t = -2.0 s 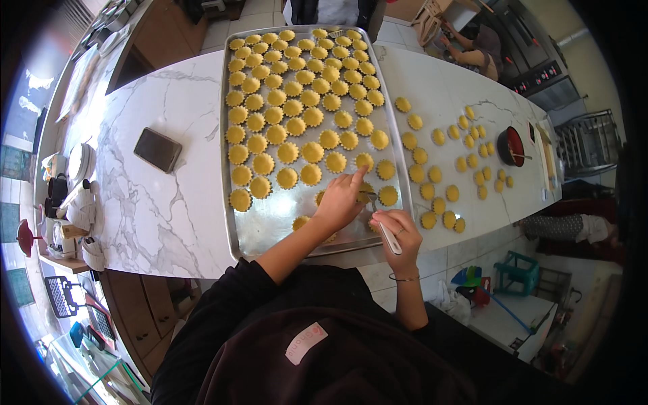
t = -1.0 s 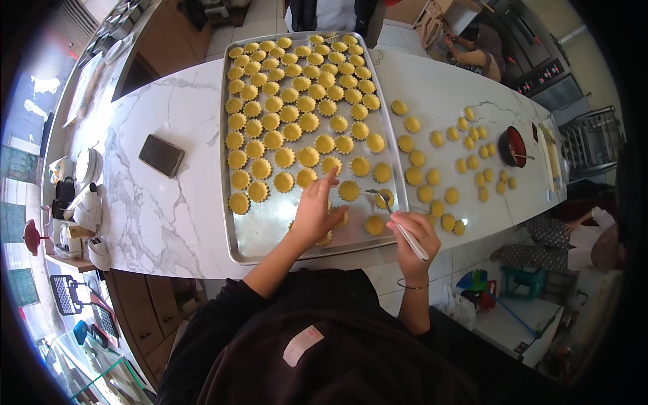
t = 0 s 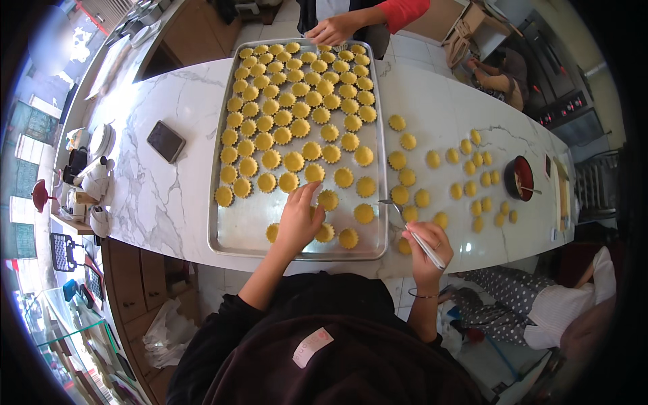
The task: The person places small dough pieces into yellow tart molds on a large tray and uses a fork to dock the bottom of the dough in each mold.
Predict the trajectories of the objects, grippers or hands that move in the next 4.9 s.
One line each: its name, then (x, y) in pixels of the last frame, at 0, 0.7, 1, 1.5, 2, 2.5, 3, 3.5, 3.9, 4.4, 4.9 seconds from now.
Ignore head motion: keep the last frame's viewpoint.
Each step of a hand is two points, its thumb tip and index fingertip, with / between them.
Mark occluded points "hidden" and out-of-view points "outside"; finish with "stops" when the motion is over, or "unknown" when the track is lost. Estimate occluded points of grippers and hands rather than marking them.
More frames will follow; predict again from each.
metal fork with white handle: (412, 232) (418, 220) (417, 224) (416, 221) (364, 203) (358, 206) (362, 205) (364, 208) (360, 207) (394, 207) (383, 213)
left hand: (319, 208)/(316, 183) (320, 202)/(321, 189) (327, 207)/(323, 190) (327, 189)/(324, 169) (341, 192)/(339, 161) stops
right hand: (404, 234)/(411, 226) (409, 221)/(416, 214) (408, 226)/(415, 218) (406, 221)/(413, 213) (360, 205)/(357, 195) (356, 206)/(351, 196) (358, 207)/(355, 197) (361, 209)/(357, 198) (357, 212)/(354, 201) (386, 207)/(388, 197) (377, 215)/(376, 203)

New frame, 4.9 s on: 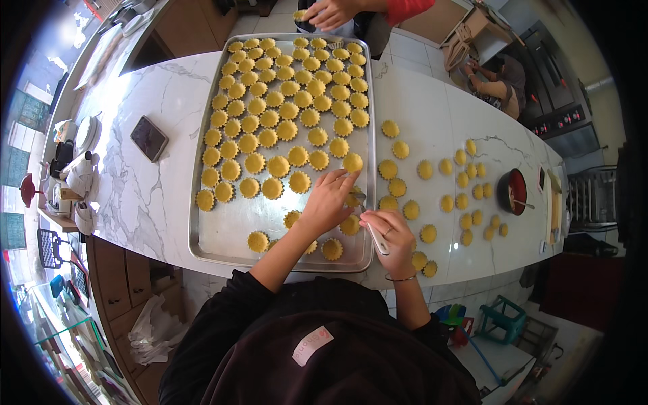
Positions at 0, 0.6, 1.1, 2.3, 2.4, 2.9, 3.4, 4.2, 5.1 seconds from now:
metal fork with white handle: (371, 226) (371, 227) (372, 227) (407, 215) (403, 211) (372, 189) (365, 188) (365, 192) (395, 189)
left hand: (351, 206)/(358, 173) (350, 206)/(357, 170) (350, 206)/(357, 169) (349, 175)/(354, 139) (349, 174)/(354, 138) (348, 173)/(360, 135) stops
right hand: (365, 227)/(364, 215) (365, 229)/(365, 217) (365, 228)/(365, 216) (399, 213)/(407, 205) (393, 211)/(401, 203) (363, 189)/(366, 179) (361, 190)/(360, 178) (359, 193)/(358, 183) (387, 190)/(392, 180)

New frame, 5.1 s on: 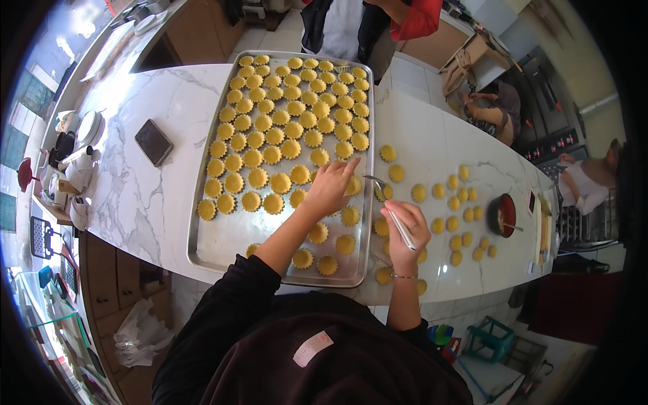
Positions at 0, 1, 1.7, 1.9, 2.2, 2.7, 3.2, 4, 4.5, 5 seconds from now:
metal fork with white handle: (391, 212) (314, 240) (301, 245) (307, 240) (318, 240) (323, 239) (324, 241) stops
left hand: (345, 195)/(358, 158) (282, 220)/(278, 199) (283, 230)/(278, 211) (283, 231)/(278, 211) (284, 215)/(294, 207) (283, 215)/(286, 211) (278, 214)/(278, 211) (281, 214)/(283, 214) (281, 213)/(281, 211) (278, 230)/(273, 205)
right hand: (383, 212)/(389, 202) (307, 241)/(308, 233) (293, 247)/(291, 238) (302, 240)/(303, 234) (313, 240)/(317, 234) (318, 240)/(322, 234) (320, 242)/(322, 235) (322, 243)/(325, 236) (320, 243)/(325, 236) (315, 245)/(321, 239)

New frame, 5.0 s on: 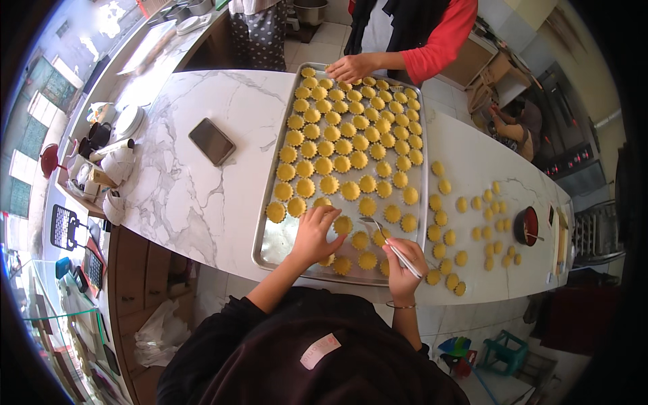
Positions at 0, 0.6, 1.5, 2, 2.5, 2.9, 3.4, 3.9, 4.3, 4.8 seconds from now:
metal fork with white handle: (391, 246) (380, 248) (353, 253) (357, 255) (363, 253) (358, 255) (370, 253) (389, 231) (382, 231) (377, 232)
left hand: (341, 234)/(338, 211) (339, 240)/(339, 210) (342, 236)/(340, 205) (343, 236)/(340, 204) (344, 235)/(342, 204) (343, 236)/(341, 204) (344, 236)/(342, 203) (356, 222)/(354, 191) (368, 220)/(372, 185) (367, 216)/(371, 183)
right hand: (384, 247)/(392, 241) (373, 250)/(378, 242) (352, 255)/(348, 244) (352, 256)/(350, 245) (358, 257)/(356, 245) (353, 259)/(352, 246) (361, 254)/(363, 244) (383, 231)/(386, 224) (376, 231)/(377, 221) (373, 232)/(373, 222)

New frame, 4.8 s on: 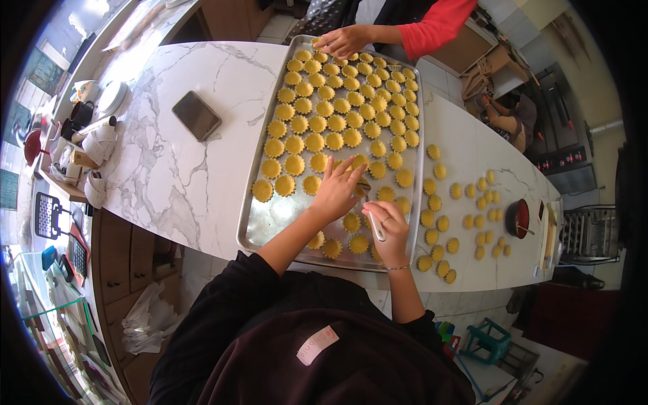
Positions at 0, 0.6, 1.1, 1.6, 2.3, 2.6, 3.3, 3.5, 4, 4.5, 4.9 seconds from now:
metal fork with white handle: (371, 215) (372, 218) (375, 218) (377, 218) (387, 227) (350, 216) (339, 233) (331, 232) (322, 233) stops
left hand: (359, 197)/(364, 163) (359, 197)/(365, 162) (359, 197)/(364, 161) (359, 197)/(364, 161) (310, 201)/(307, 176) (315, 198)/(316, 174) (311, 218)/(311, 194) stops
right hand: (365, 214)/(366, 204) (368, 217)/(367, 208) (370, 217)/(372, 208) (368, 218)/(369, 210) (380, 226)/(386, 220) (344, 215)/(347, 207) (332, 236)/(334, 225) (325, 233)/(324, 223) (319, 236)/(316, 223) stops

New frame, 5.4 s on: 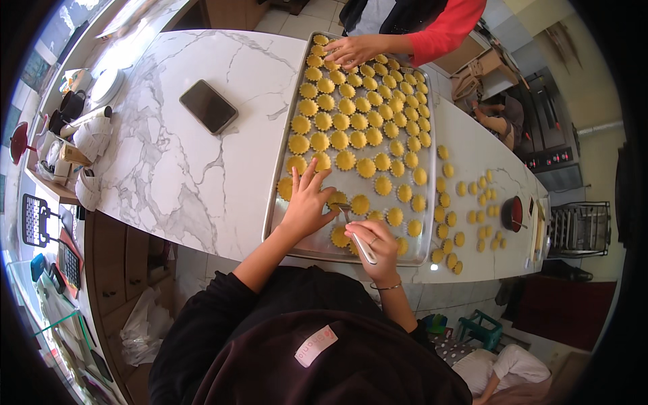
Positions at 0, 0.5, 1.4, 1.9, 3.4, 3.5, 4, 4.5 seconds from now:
metal fork with white handle: (355, 235) (388, 227) (367, 233) (324, 246) (326, 249) (327, 249) (323, 251) (368, 238)
fluted tart mold lined with yellow dough: (286, 188) (286, 188) (296, 203) (303, 214) stops
left hand: (336, 212)/(333, 194) (338, 212)/(337, 192) (300, 215)/(290, 194) (302, 229)/(295, 205) (302, 230)/(297, 208) (302, 229)/(297, 208) (301, 230)/(296, 208) (307, 228)/(300, 207)
right hand: (349, 236)/(349, 226) (378, 227)/(383, 219) (360, 234)/(364, 227) (321, 247)/(317, 236) (321, 250)/(315, 240) (323, 249)/(317, 239) (321, 253)/(315, 242) (357, 239)/(359, 232)

